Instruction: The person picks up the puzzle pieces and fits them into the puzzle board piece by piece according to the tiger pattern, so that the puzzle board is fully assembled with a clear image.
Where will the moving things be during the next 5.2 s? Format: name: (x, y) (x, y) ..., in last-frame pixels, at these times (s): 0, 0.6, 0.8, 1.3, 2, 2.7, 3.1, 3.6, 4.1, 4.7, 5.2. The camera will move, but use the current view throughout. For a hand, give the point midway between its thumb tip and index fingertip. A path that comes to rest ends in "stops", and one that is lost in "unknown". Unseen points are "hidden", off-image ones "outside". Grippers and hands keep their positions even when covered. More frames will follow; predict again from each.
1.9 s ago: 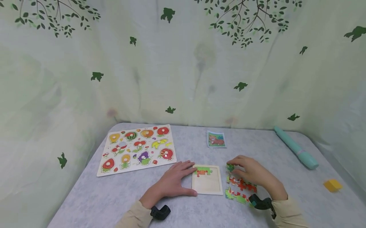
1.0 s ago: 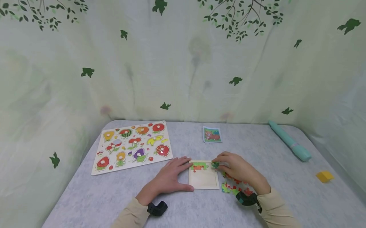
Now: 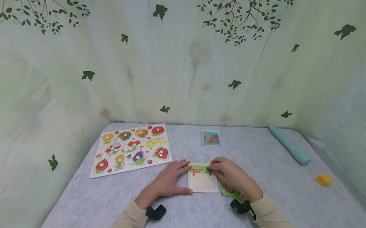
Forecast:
right hand: (204, 171) (203, 171) (203, 172) (210, 167) (220, 173) (219, 178) stops

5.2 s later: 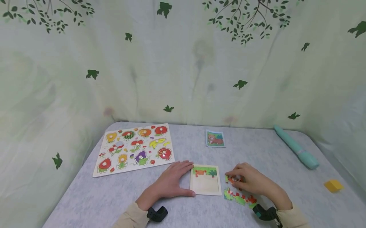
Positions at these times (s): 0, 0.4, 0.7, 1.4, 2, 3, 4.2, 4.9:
green and orange tiger cheek puzzle piece: (230, 179) (231, 179) (231, 179) (229, 177) (225, 174) (216, 172) (205, 175) (200, 177)
right hand: (222, 180) (223, 180) (222, 179) (222, 177) (217, 175) (210, 174) (200, 176) (195, 178)

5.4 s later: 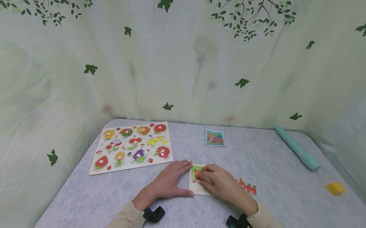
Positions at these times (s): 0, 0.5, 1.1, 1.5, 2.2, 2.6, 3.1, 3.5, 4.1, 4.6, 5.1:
right hand: (193, 181) (192, 181) (192, 181) (194, 182) (201, 179) (209, 180) (224, 176) (229, 175) (232, 179) (232, 183) (233, 184)

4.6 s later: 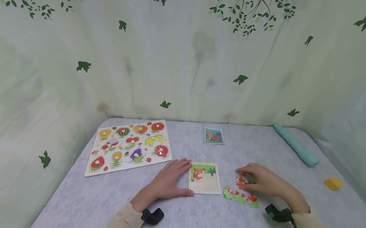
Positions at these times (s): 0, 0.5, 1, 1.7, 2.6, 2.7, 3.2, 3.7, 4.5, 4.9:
orange tiger face puzzle piece: (241, 182) (241, 182) (241, 182) (240, 178) (233, 171) (232, 171) (227, 168) (222, 169) (214, 173) (211, 175)
right hand: (232, 180) (233, 181) (233, 182) (233, 179) (227, 172) (226, 171) (221, 169) (215, 169) (209, 173) (206, 174)

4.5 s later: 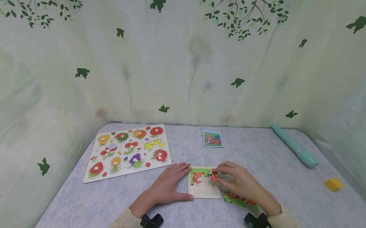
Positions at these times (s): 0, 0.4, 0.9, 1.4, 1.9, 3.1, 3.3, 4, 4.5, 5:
orange tiger face puzzle piece: (213, 177) (211, 178) (207, 180) (205, 182) stops
right hand: (208, 177) (206, 178) (202, 180) (200, 182) (199, 183) (199, 183) (199, 183) (205, 180) (214, 177) (224, 177)

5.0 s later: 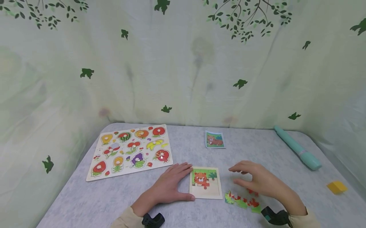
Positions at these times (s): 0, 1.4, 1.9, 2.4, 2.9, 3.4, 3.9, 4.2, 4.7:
orange and green tiger back puzzle piece: (253, 192) (253, 192) (253, 189) (251, 188) (251, 188) (249, 186) (244, 182) (243, 181) (242, 180)
right hand: (226, 177) (242, 185) (242, 186) (241, 186) (244, 188) (242, 187) (238, 183) (237, 181) (235, 180)

